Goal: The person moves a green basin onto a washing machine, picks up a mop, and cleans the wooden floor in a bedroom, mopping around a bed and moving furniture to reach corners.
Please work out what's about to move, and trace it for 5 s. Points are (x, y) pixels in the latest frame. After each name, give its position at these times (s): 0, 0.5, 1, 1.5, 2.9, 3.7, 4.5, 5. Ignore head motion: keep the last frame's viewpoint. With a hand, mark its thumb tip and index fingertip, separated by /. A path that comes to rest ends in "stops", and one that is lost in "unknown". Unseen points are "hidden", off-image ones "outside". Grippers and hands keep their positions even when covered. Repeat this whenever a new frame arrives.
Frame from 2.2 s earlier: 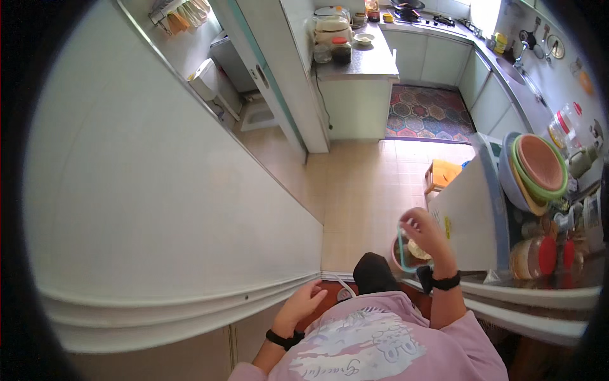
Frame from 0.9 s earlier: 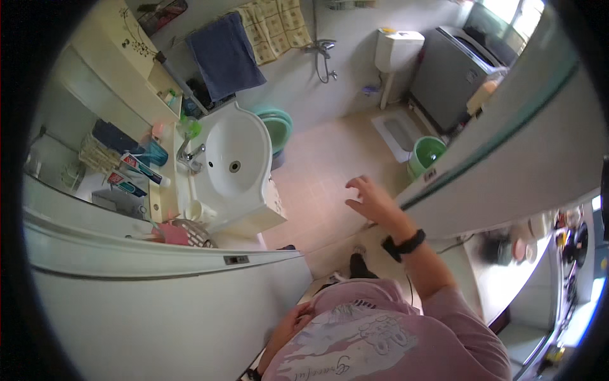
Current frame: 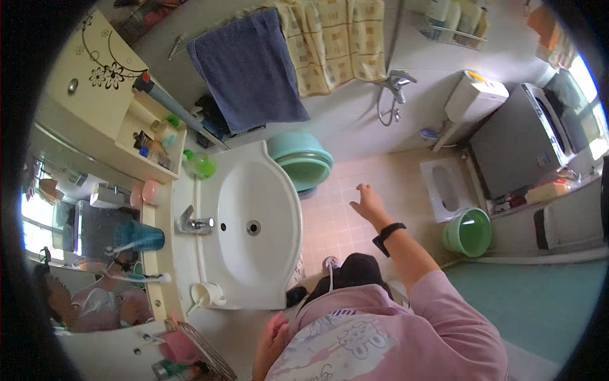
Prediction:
stack of green plastic basins: (301, 160) (301, 160) (299, 169) (313, 172) (464, 159) (513, 130) (561, 110) (559, 111)
left hand: (286, 326)/(280, 313) (273, 317)/(269, 314) (285, 317)/(286, 318) (287, 300)/(289, 302) (396, 153)/(412, 169) (460, 103)/(462, 119) (453, 97)/(453, 112) (418, 114)/(419, 129)
right hand: (352, 201)/(358, 186) (310, 171)/(310, 146) (301, 166)/(298, 163) (305, 156)/(304, 153) (498, 195)/(499, 193) (532, 191)/(528, 190) (567, 135)/(565, 135) (564, 117)/(564, 118)

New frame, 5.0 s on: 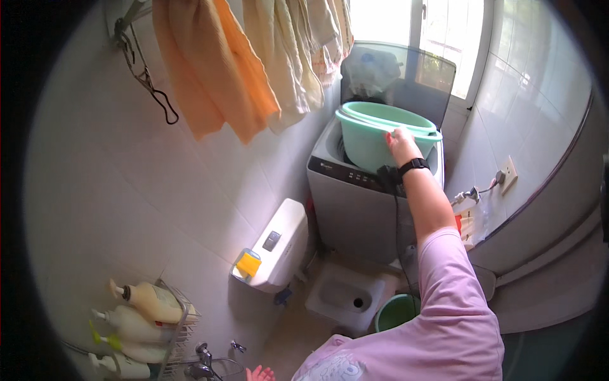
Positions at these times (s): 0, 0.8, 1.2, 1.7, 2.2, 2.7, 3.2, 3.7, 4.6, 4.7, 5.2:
stack of green plastic basins: (386, 135) (296, 324) (296, 324) hidden hidden hidden hidden hidden hidden hidden hidden
left hand: (247, 369)/(263, 367) outside outside outside outside outside outside outside unknown
right hand: (399, 125)/(400, 124) (307, 350)/(301, 351) outside outside unknown

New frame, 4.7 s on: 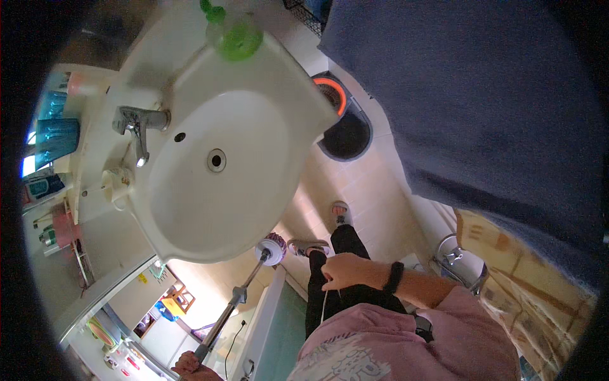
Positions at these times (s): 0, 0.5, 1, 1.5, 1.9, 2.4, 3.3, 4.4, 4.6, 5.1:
spin mop with grey and steel handle: (222, 320) (223, 318) (208, 364) outside outside (117, 355) (50, 256) (61, 258) (62, 260) (51, 240)
left hand: (173, 371)/(192, 370) (178, 372)/(195, 375) outside outside outside/(159, 378) (113, 355)/(113, 339) (48, 256)/(54, 247) (58, 248)/(60, 248) (59, 251)/(61, 250) (48, 237)/(51, 234)
right hand: (326, 287)/(333, 275) (345, 265)/(350, 257) (292, 278)/(292, 266) (207, 320)/(205, 311) (167, 317)/(164, 311) (136, 307)/(137, 301) (86, 247)/(88, 239) (65, 173)/(65, 169) (62, 170)/(63, 167) (63, 151)/(65, 148)

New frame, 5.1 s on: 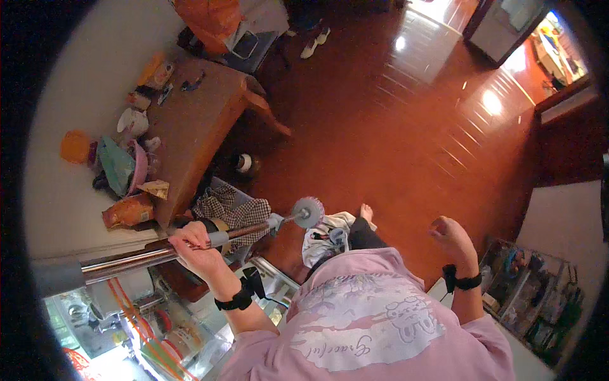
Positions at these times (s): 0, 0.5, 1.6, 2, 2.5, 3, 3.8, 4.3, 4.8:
spin mop with grey and steel handle: (176, 251) (213, 141) outside outside outside outside outside outside outside
left hand: (168, 233)/(193, 243) (229, 120)/(241, 139) outside outside outside outside outside outside outside
right hand: (435, 230)/(437, 224) (457, 216)/(461, 212) (396, 52)/(409, 58) (416, 24)/(426, 23) (430, 3)/(436, 2) outside outside outside outside

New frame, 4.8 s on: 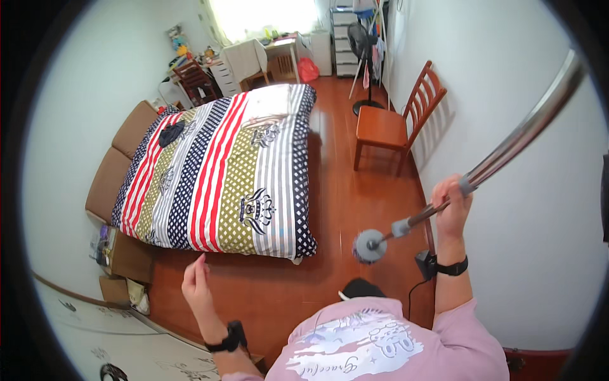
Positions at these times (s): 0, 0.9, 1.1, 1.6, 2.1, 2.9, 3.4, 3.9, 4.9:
spin mop with grey and steel handle: (485, 171) (360, 31) (359, 24) (330, 19) (275, 49) (233, 47) (198, 58) (179, 76) (175, 83)
left hand: (200, 264)/(202, 258) (226, 97)/(232, 104) (244, 59)/(252, 66) (253, 60)/(256, 64) (259, 23)/(244, 29) (240, 19)/(236, 25) (201, 35)/(199, 40) (172, 50)/(169, 54) (166, 52)/(166, 58)
right hand: (455, 180)/(447, 192) (343, 39)/(346, 42) (345, 31)/(346, 33) (320, 27)/(322, 26) (282, 47)/(281, 46) (234, 68)/(233, 68) (200, 77)/(199, 76) (187, 96)/(187, 99) (181, 107)/(181, 109)

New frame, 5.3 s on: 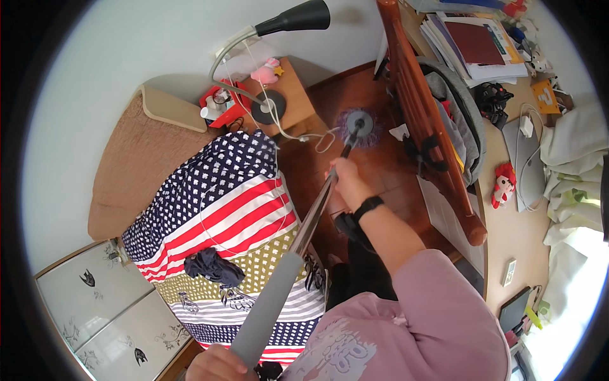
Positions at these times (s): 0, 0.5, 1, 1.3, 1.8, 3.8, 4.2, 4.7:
spin mop with grey and steel handle: (314, 214) (319, 153) (323, 165) (319, 219) (304, 242) (337, 209) (360, 210) (378, 199)
left hand: outside outside/(287, 358) outside/(252, 354) outside (154, 380)/(174, 370) (253, 278)/(249, 280) (288, 267)/(290, 270) (314, 245)/(315, 250)
right hand: (332, 156)/(333, 160) (325, 111)/(326, 115) (338, 122)/(338, 127) (338, 160)/(336, 165) (338, 190)/(337, 196) (372, 174)/(372, 178) (399, 168)/(401, 171) (409, 164)/(413, 165)

